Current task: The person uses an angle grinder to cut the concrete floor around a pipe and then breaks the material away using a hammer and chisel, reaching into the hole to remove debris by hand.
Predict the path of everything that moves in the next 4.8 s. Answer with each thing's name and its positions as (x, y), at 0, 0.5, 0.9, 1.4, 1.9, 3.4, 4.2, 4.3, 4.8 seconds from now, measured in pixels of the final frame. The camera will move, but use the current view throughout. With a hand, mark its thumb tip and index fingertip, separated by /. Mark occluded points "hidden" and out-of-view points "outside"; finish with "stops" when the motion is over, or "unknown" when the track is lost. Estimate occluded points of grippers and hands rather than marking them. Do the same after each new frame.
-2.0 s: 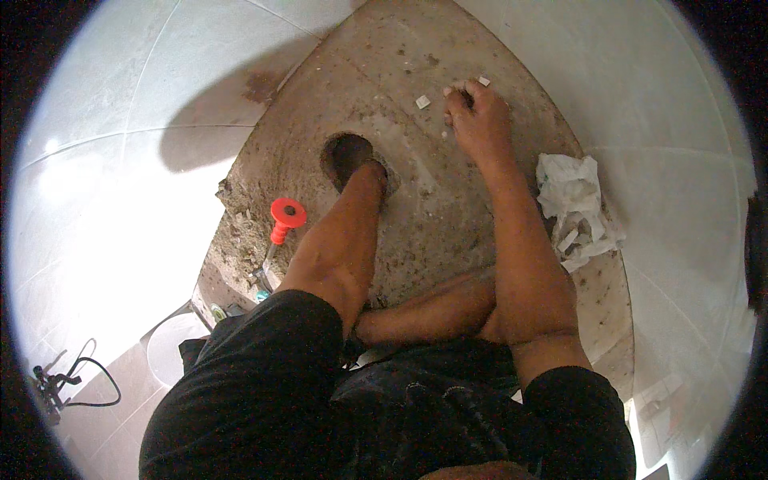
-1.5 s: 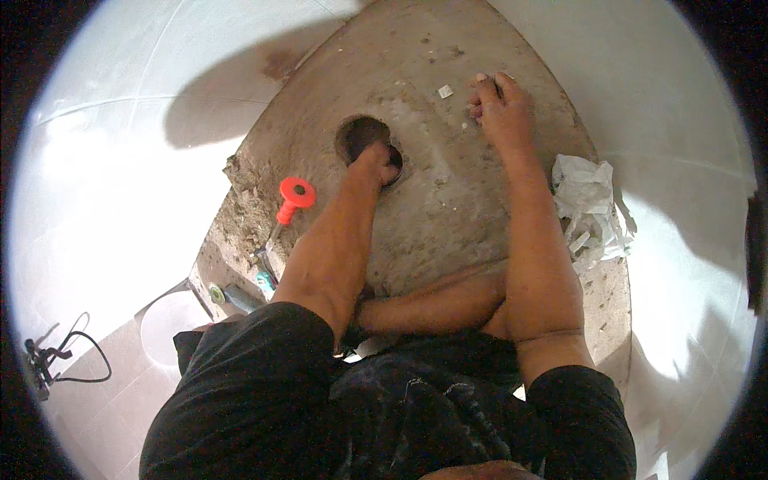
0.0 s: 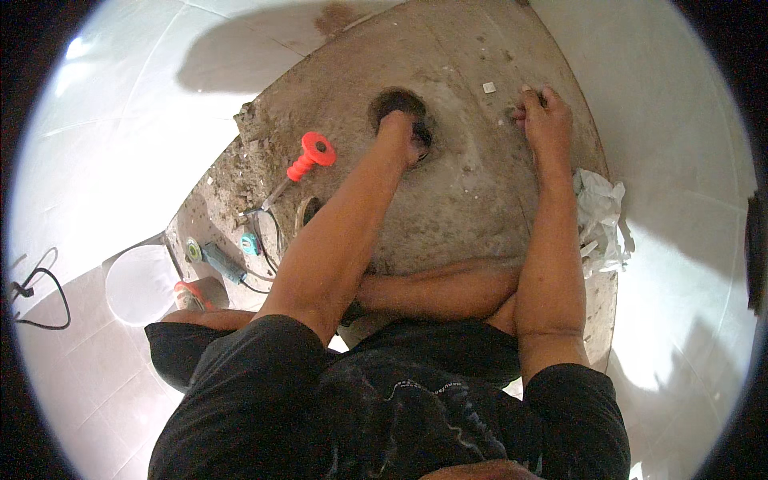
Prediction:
hammer with wooden handle: hidden hidden hidden hidden hidden (402, 121) (406, 111) (406, 100) (412, 136)
left hand: (419, 148)/(409, 137) (410, 130)/(403, 117) (418, 144)/(408, 116) (408, 140)/(405, 115) (397, 143)/(401, 132) (152, 287)/(153, 278) (158, 282)/(159, 273) (158, 284)/(159, 275) (156, 277)/(157, 271)
right hand: (522, 89)/(521, 99) (514, 88)/(513, 97) (517, 88)/(515, 96) (518, 86)/(516, 96) (516, 94)/(521, 95) (422, 158)/(424, 123) (439, 149)/(438, 119) (434, 156)/(434, 126) (433, 154)/(436, 125)

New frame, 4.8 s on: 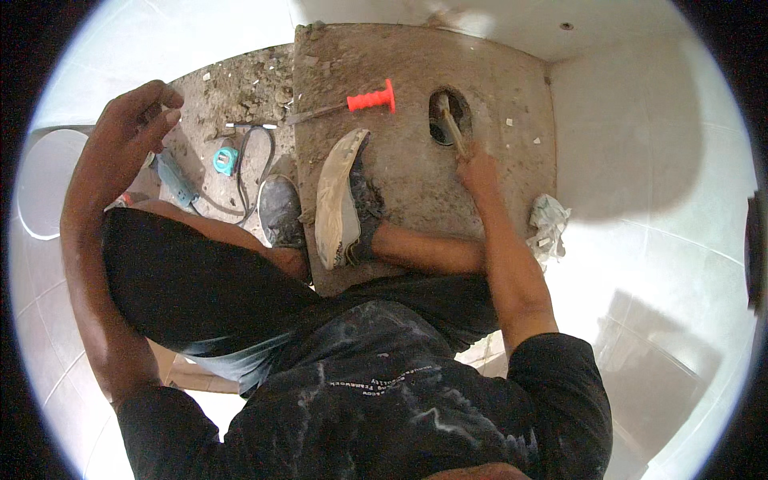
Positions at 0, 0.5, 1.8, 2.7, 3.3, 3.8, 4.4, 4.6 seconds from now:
hammer with wooden handle: (452, 127) (458, 124) (462, 118) (457, 122) (472, 122) (540, 151) (542, 144) (542, 142)
left hand: (173, 113)/(171, 111) (177, 115)/(175, 111) (174, 125)/(170, 121) (173, 129)/(171, 127) (188, 121)/(184, 120) (173, 108)/(166, 105) (392, 140)/(417, 127) (422, 143)/(439, 129)
right hand: (464, 146)/(474, 128) (464, 148)/(473, 136) (465, 143)/(475, 134) (457, 145)/(467, 135) (475, 146)/(485, 137) (527, 171)/(543, 172) (533, 139)/(548, 142) (537, 141)/(549, 142)

